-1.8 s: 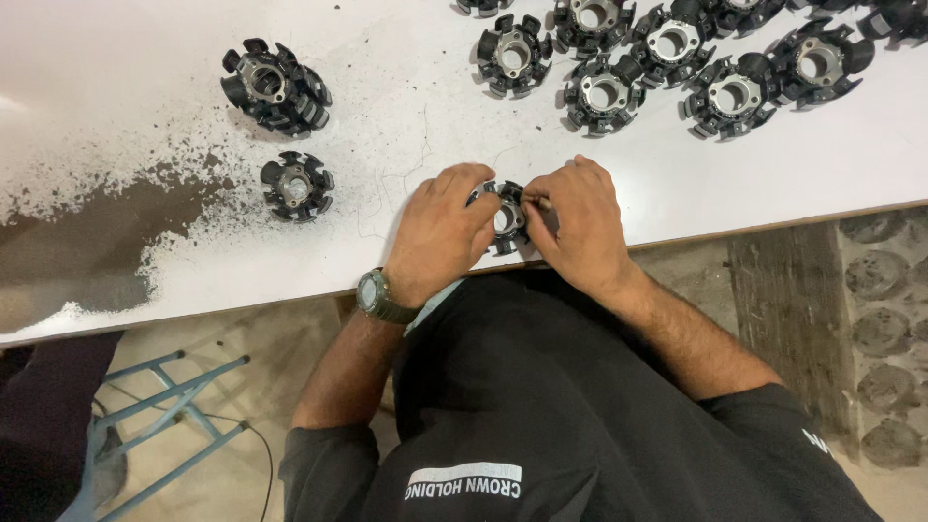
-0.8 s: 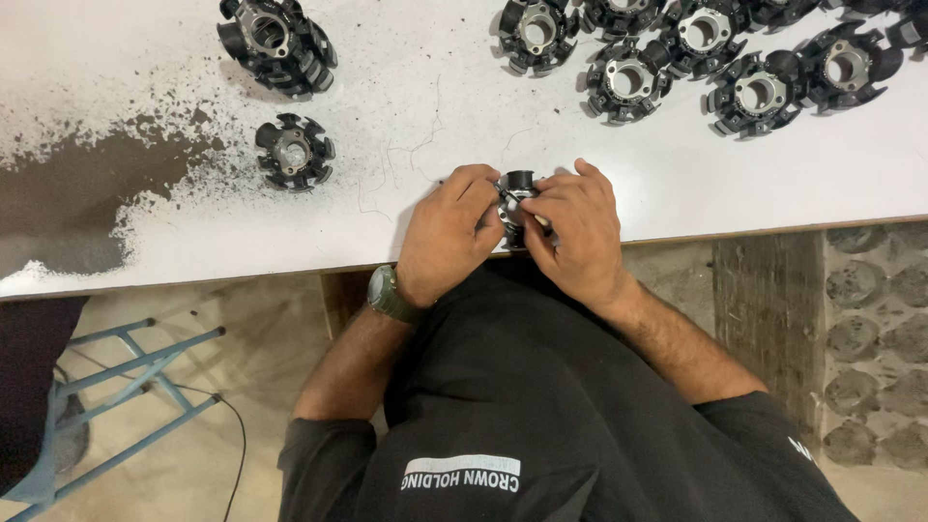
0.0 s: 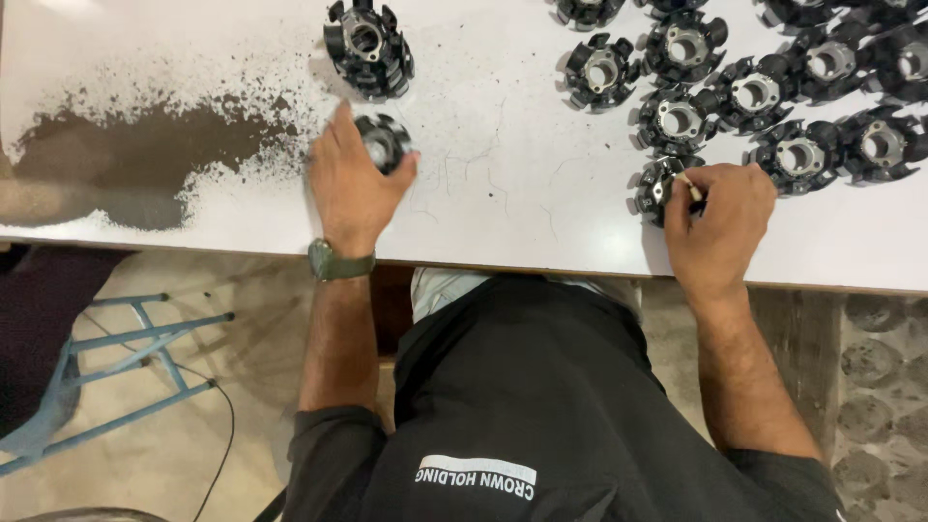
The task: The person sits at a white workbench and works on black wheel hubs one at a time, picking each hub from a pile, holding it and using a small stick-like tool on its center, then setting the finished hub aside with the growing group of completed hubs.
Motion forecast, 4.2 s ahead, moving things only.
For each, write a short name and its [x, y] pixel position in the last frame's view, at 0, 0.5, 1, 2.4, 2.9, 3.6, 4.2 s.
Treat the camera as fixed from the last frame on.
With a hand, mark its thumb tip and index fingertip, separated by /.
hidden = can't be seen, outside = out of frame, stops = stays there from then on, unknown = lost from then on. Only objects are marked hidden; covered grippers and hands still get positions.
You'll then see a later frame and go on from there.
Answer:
small blade tool with cream handle: [690, 187] [680, 183] [587, 233] [575, 235] [578, 237] [578, 241] [575, 245]
black hub with silver center: [667, 188] [673, 164] stops
black hub with silver center: [377, 148] [543, 225] [543, 224] [540, 224] [538, 226] [536, 229] [535, 234]
left hand: [418, 158]/[342, 95] [546, 262]/[564, 188] [540, 229]/[533, 221] [547, 223]/[542, 215] [539, 227]/[528, 225] stops
right hand: [680, 186]/[689, 186] [669, 181]/[682, 173] [573, 230]/[579, 220] [565, 233]/[571, 219] [567, 234]/[573, 222] [567, 240]/[571, 225] [562, 245]/[568, 231]

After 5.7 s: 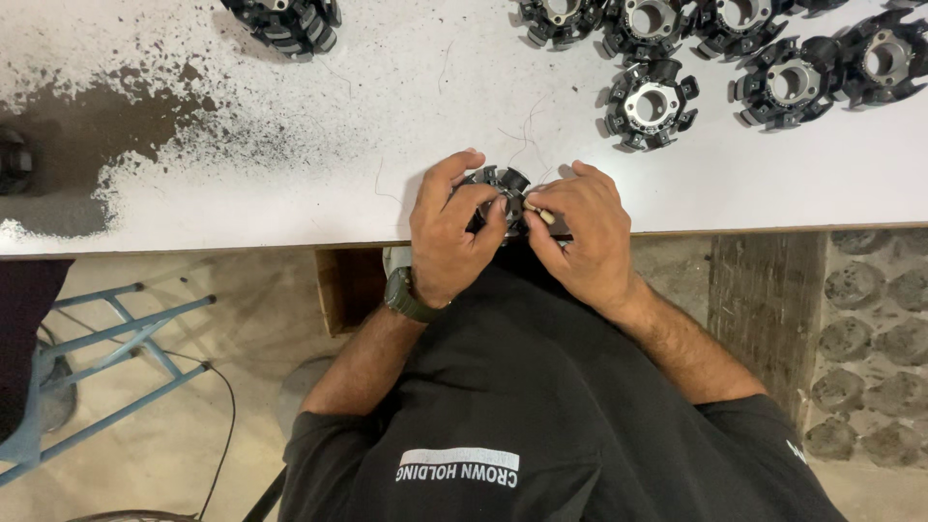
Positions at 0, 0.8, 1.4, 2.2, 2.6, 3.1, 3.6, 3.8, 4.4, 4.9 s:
small blade tool with cream handle: [544, 215] [541, 215] [538, 221] [551, 207] [545, 198] [545, 200] [541, 213] [536, 216] [533, 217] [572, 192]
black hub with silver center: [496, 204] [493, 204] [500, 203] [501, 202] [502, 201] [496, 203] [505, 206] [505, 207] [506, 206] [516, 201]
left hand: [499, 202]/[494, 191] [492, 202]/[488, 194] [495, 206]/[486, 203] [500, 210]/[484, 186] [487, 194]/[480, 179] [475, 189]/[476, 175] [487, 193]/[488, 176] [488, 198]/[490, 182] [480, 208]/[479, 197] [496, 214]/[496, 203]
right hand: [530, 216]/[534, 199] [527, 214]/[532, 200] [523, 217]/[527, 205] [538, 201]/[542, 188] [533, 195]/[535, 185] [530, 198]/[534, 185] [524, 209]/[528, 197] [519, 215]/[522, 199] [519, 211]/[520, 201] [529, 203]/[527, 193]

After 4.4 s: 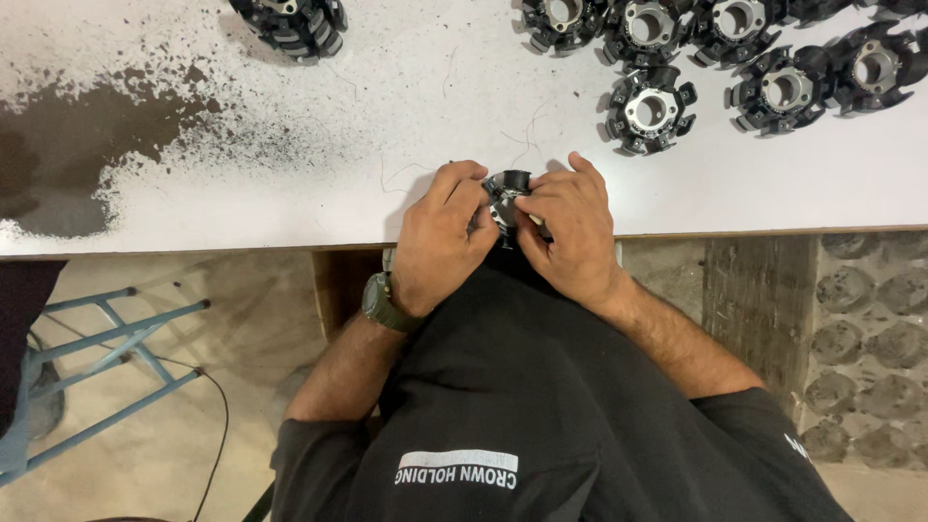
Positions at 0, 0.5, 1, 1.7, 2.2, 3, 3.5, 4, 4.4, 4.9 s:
small blade tool with cream handle: [535, 219] [574, 195] [615, 169] [738, 174] stops
black hub with silver center: [650, 110] [650, 110] [650, 110] [650, 110] [650, 110] [650, 110] [650, 110] [650, 110] outside outside
black hub with silver center: [508, 209] [518, 204] [609, 130] [554, 5] stops
black hub with silver center: [783, 91] [783, 91] [783, 91] [701, 70] [678, 111] outside [747, 57] outside outside outside
black hub with silver center: [873, 68] [873, 68] [873, 68] [783, 85] [837, 74] [907, 47] outside hidden hidden hidden
black hub with silver center: [735, 20] [735, 20] [735, 20] [735, 20] [735, 20] [725, 17] [736, 73] outside outside outside
left hand: [483, 210]/[482, 199] [499, 217]/[499, 206] [521, 184]/[501, 126] [691, 136]/[687, 88] [663, 172]/[662, 128] [733, 63]/[730, 6] [742, 121]/[747, 64] [879, 77]/[907, 6] [658, 66]/[642, 23] [587, 47]/[559, 11]
right hand: [521, 214]/[523, 204] [531, 206]/[530, 195] [615, 175]/[626, 164] [723, 129]/[760, 108] [765, 114]/[804, 103] [804, 102]/[878, 70] [917, 65]/outside outside outside [778, 0]/outside

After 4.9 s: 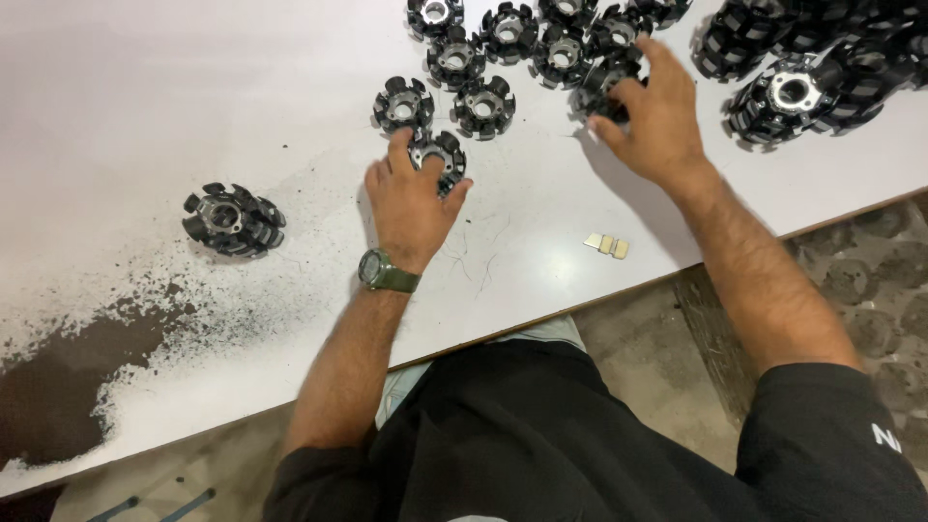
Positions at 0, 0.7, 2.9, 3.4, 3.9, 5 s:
small blade tool with cream handle: [608, 245] [608, 245] [608, 245] [608, 245] [608, 245] [448, 169]
black hub with silver center: [436, 162] [489, 90] [697, 54] hidden hidden hidden
black hub with silver center: [434, 171] [489, 104] hidden hidden hidden hidden
black hub with silver center: [403, 107] [403, 107] outside [481, 68] [617, 58] [617, 58]
black hub with silver center: [454, 61] [454, 61] [520, 19] [483, 84] [611, 72] [611, 72]
black hub with silver center: [612, 87] [567, 53] hidden hidden hidden hidden
black hub with silver center: [603, 99] [563, 63] hidden hidden hidden hidden
black hub with silver center: [509, 32] [509, 32] [509, 32] outside hidden hidden
black hub with silver center: [619, 35] hidden outside outside hidden outside
left hand: [470, 185]/[441, 168] [521, 120]/[493, 91] [563, 34]/outside [527, 103]/[487, 59] [543, 154]/[536, 102] [457, 245]/[447, 179]
right hand: [592, 119]/[621, 93] [542, 87]/[566, 51] [623, 27]/outside [532, 4]/outside unknown

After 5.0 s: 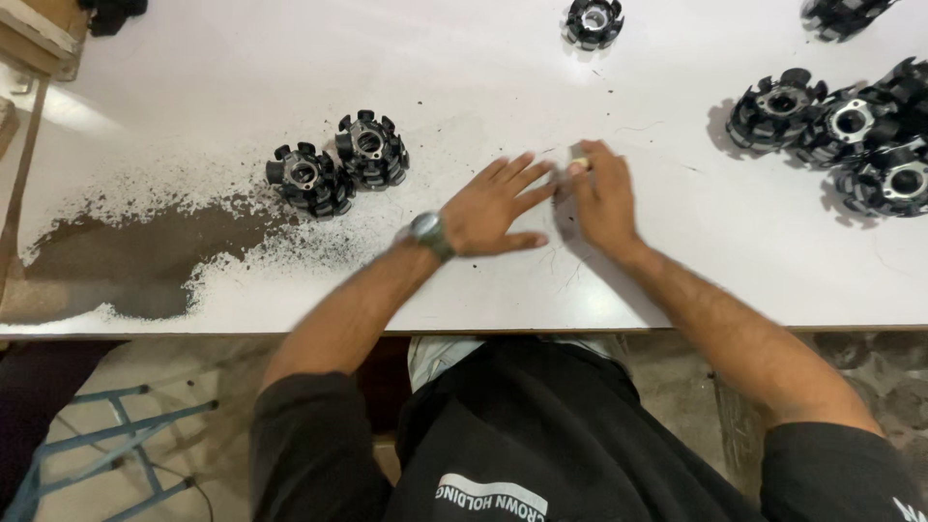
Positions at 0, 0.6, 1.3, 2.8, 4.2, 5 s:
small blade tool with cream handle: [579, 162] [467, 267] [527, 272] [557, 271] [545, 287] [552, 287]
black hub with silver center: [368, 142] [368, 142] [373, 190] [524, 273] [514, 281] [513, 281]
short stack of black hubs: [378, 157] [378, 157] [387, 206] [385, 235] stops
left hand: [553, 238]/[560, 175] [364, 212]/[318, 177] [411, 231]/[388, 156] [531, 286]/[518, 274] [520, 292]/[516, 279] [516, 284]/[513, 273]
right hand: [569, 161]/[576, 138] [466, 281]/[464, 280] [534, 281]/[536, 268] [554, 279]/[563, 263] [535, 291]/[538, 277] [541, 292]/[546, 279]

